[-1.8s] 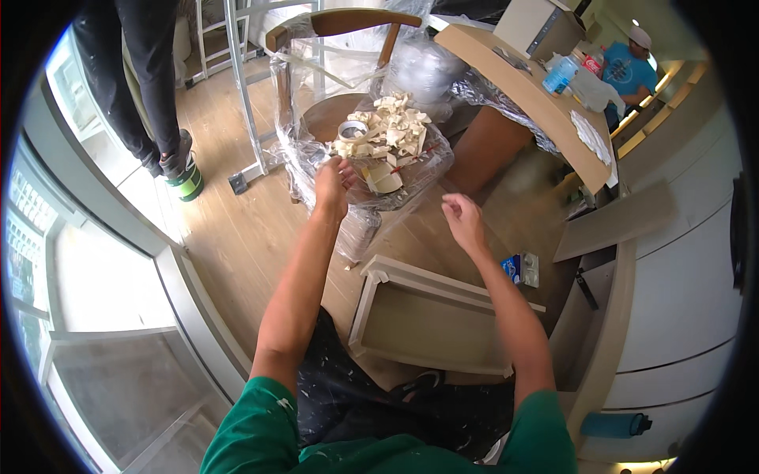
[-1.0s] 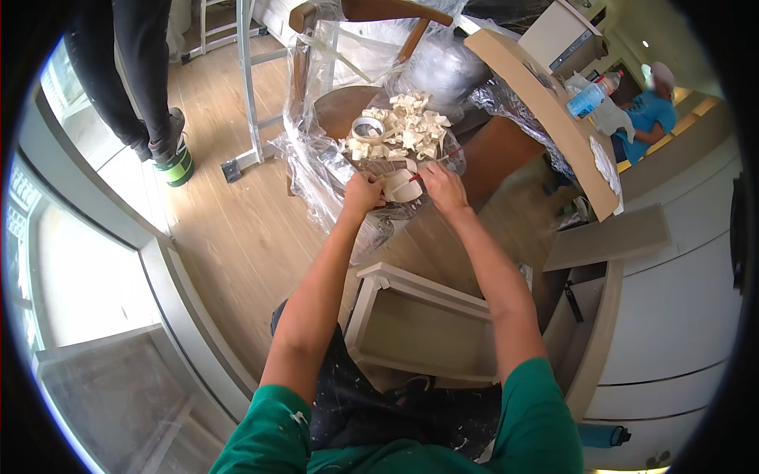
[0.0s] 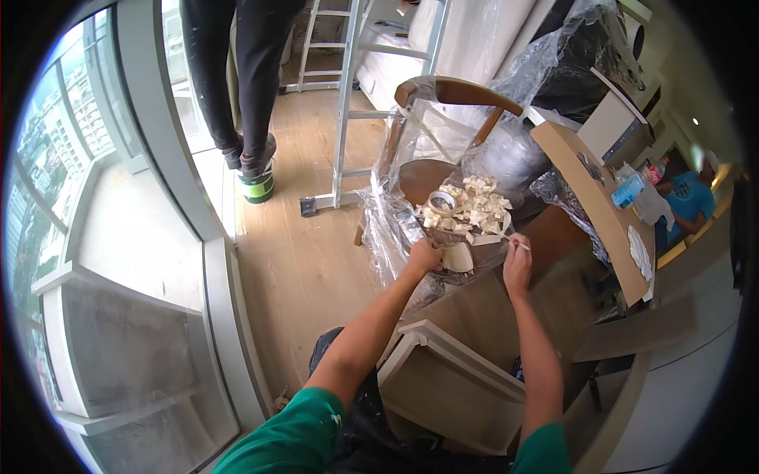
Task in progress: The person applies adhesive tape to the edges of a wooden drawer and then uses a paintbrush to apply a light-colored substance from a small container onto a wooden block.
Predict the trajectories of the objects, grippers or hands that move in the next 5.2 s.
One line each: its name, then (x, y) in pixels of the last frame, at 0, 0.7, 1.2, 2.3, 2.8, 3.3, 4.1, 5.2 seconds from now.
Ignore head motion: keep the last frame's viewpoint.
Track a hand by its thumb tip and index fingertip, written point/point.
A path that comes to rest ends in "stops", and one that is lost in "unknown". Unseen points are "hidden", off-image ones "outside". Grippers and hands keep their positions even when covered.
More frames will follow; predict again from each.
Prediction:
thin red-handled paintbrush: (516, 242) (582, 327) (590, 376) (560, 392) (559, 385) (560, 388) (553, 401) (556, 368)
plastic bottle with blue label: (629, 190) (629, 190) (629, 190) (629, 190) (620, 167) (639, 203) (507, 362) (518, 374)
gold bottle cap: (644, 177) (644, 177) (644, 177) (644, 177) (631, 154) (655, 184) (535, 358) (545, 371)
left hand: (441, 248)/(440, 254) (440, 247)/(439, 253) (432, 240)/(426, 244) (595, 176)/(580, 149) (604, 175)/(589, 146) (613, 205)/(606, 191) (500, 380)/(502, 352) (502, 394)/(517, 369)
right hand: (512, 242)/(512, 236) (584, 331)/(587, 324) (595, 388)/(597, 380) (555, 392)/(550, 385) (556, 384)/(551, 378) (557, 389)/(548, 384) (549, 391)/(543, 391) (542, 362)/(546, 361)

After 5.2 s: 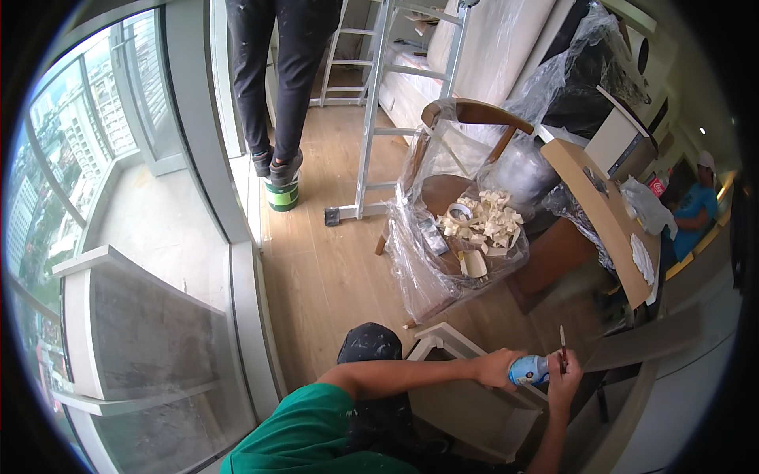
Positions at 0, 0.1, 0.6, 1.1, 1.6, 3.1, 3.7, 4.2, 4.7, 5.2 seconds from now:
thin red-handled paintbrush: (563, 363) (566, 363) (564, 360) (566, 334) (532, 296) (519, 395) (534, 395) stops
plastic bottle with blue label: (528, 371) (528, 373) (527, 371) (520, 354) (485, 253) (446, 261) (455, 248) stops
gold bottle cap: (553, 365) (553, 366) (554, 365) (556, 341) (524, 284) (494, 262) stops
left hand: (513, 389)/(527, 366) (513, 395)/(530, 372) (513, 391)/(529, 366) (508, 374)/(515, 349) (491, 274)/(477, 254) (438, 264)/(426, 238) (425, 249)/(435, 218) (424, 252)/(434, 222) stops
right hand: (550, 358)/(554, 358) (551, 361)/(554, 354) (549, 371)/(558, 348) (550, 347)/(554, 339) (518, 281)/(523, 280) (535, 384)/(537, 372) (552, 385)/(557, 374) (553, 388)/(559, 378) stops

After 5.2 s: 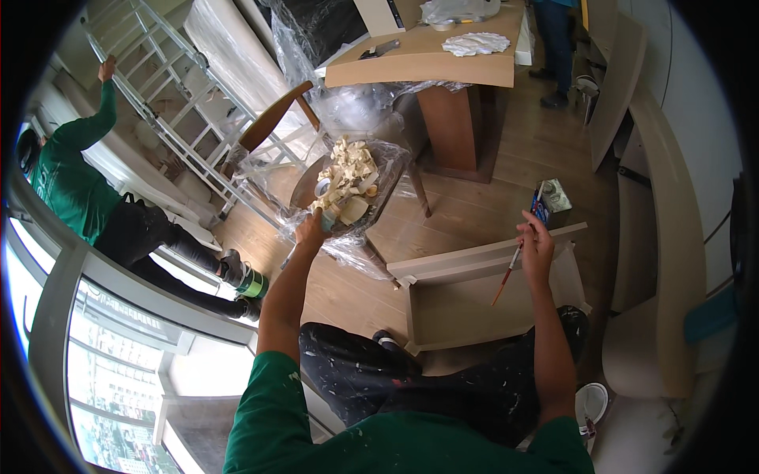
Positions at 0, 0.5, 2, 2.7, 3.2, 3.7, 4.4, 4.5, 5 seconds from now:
thin red-handled paintbrush: (517, 252) (518, 252) (519, 252) (520, 254) (520, 253) (520, 252) (459, 164) (415, 166) (377, 177)
plastic bottle with blue label: (326, 219) (329, 218) (325, 214) (330, 218) (329, 218) (327, 209) (385, 234) (364, 228) (326, 216)
left hand: (330, 234)/(319, 214) (334, 232)/(323, 212) (334, 227)/(318, 207) (337, 232)/(326, 211) (336, 232)/(324, 209) (341, 217)/(318, 208) (398, 245)/(375, 221) (378, 235)/(357, 220) (341, 216)/(319, 211)
right hand: (526, 225)/(524, 212) (528, 225)/(525, 212) (528, 225)/(525, 213) (529, 225)/(528, 213) (530, 226)/(527, 213) (533, 231)/(529, 216) (461, 184)/(463, 186) (420, 189)/(426, 185) (384, 191)/(388, 184)

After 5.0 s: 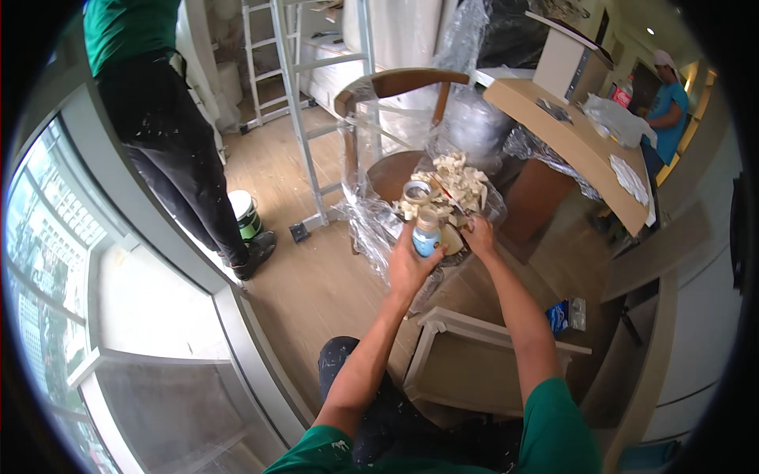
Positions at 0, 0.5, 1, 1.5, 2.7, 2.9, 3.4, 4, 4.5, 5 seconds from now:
thin red-handled paintbrush: (464, 213) (520, 212) (542, 252) (515, 285) (499, 336) (502, 332) (507, 333) (498, 302) (501, 341) (497, 348)
plastic bottle with blue label: (426, 236) (461, 263) (491, 299) (490, 317) (497, 341) (498, 345) (498, 359) (494, 349) (499, 354) (497, 361)
gold bottle cap: (467, 228) (493, 234) (508, 281) (509, 309) (516, 339) (518, 342) (518, 348) (510, 336) (519, 345) (516, 355)
left hand: (445, 247)/(420, 224) (474, 278)/(455, 249) (498, 313)/(484, 283) (494, 329)/(488, 298) (494, 350)/(500, 325) (492, 358)/(499, 332) (498, 372)/(510, 340) (497, 363)/(499, 329) (497, 368)/(504, 338) (494, 373)/(507, 345)
right hand: (462, 230)/(471, 227) (494, 223)/(496, 228) (503, 283)/(516, 270) (511, 315)/(514, 293) (514, 349)/(518, 334) (512, 352)/(518, 334) (511, 351)/(532, 338) (501, 329)/(523, 325) (510, 349)/(529, 332) (508, 351)/(522, 341)

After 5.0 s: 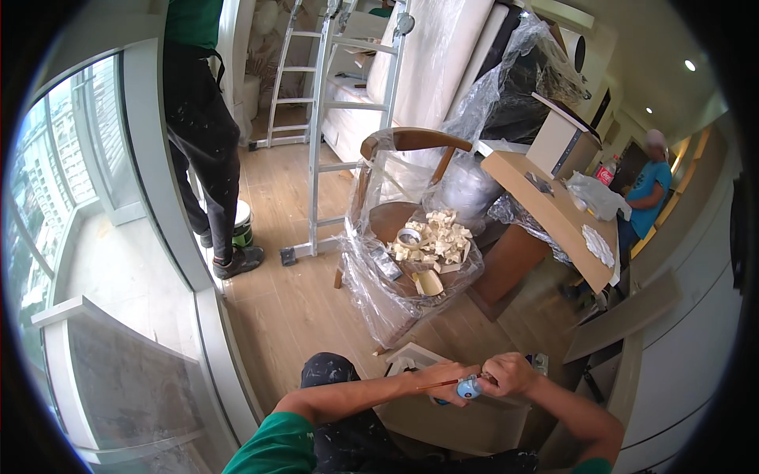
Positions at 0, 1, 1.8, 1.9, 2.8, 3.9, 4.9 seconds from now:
thin red-handled paintbrush: (468, 378) (578, 357) (554, 460) (553, 459) (551, 457) (556, 464) (556, 469)
small square container of beige paint: (427, 282) (427, 282) (427, 282) (427, 282) (427, 282) (426, 279) (472, 307)
plastic bottle with blue label: (468, 387) (445, 310) (408, 237) (406, 236) (387, 196) (392, 223) (392, 223)
gold bottle cap: (486, 382) (451, 292) (420, 222) (418, 220) (398, 175) (400, 203) (400, 203)
left hand: (463, 402)/(476, 379) (457, 322)/(437, 298) (415, 241)/(399, 220) (414, 241)/(398, 221) (397, 198)/(379, 182) (411, 289)/(408, 248) (458, 321)/(460, 278)
right hand: (478, 381)/(491, 373) (570, 359)/(557, 368) (561, 453)/(548, 448) (560, 453)/(547, 449) (559, 451)/(545, 449) (560, 456)/(545, 451) (566, 449)/(562, 438)

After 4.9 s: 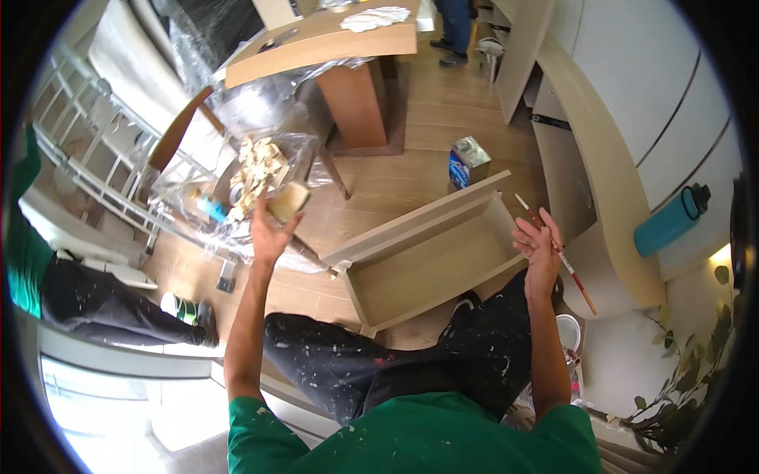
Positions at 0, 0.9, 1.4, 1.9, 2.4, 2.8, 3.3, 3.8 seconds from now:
thin red-handled paintbrush: (557, 252) (458, 204) (433, 211) (462, 173) (450, 206) (443, 215) stops
small square container of beige paint: (287, 201) (380, 217) (381, 216) (374, 215) (371, 217) (368, 215) (369, 216) (356, 211)
left hand: (302, 216)/(269, 187) (387, 240)/(353, 183) (350, 201)/(384, 199) (339, 198)/(381, 193) (342, 202)/(375, 192) (341, 203)/(369, 189) (341, 201)/(370, 188) (330, 201)/(358, 186)
right hand: (545, 225)/(532, 213) (406, 194)/(389, 191) (400, 197)/(391, 190) (437, 160)/(423, 155) (411, 209)/(406, 199) (403, 215)/(398, 206) (401, 214)/(393, 203) (403, 224)/(397, 216)

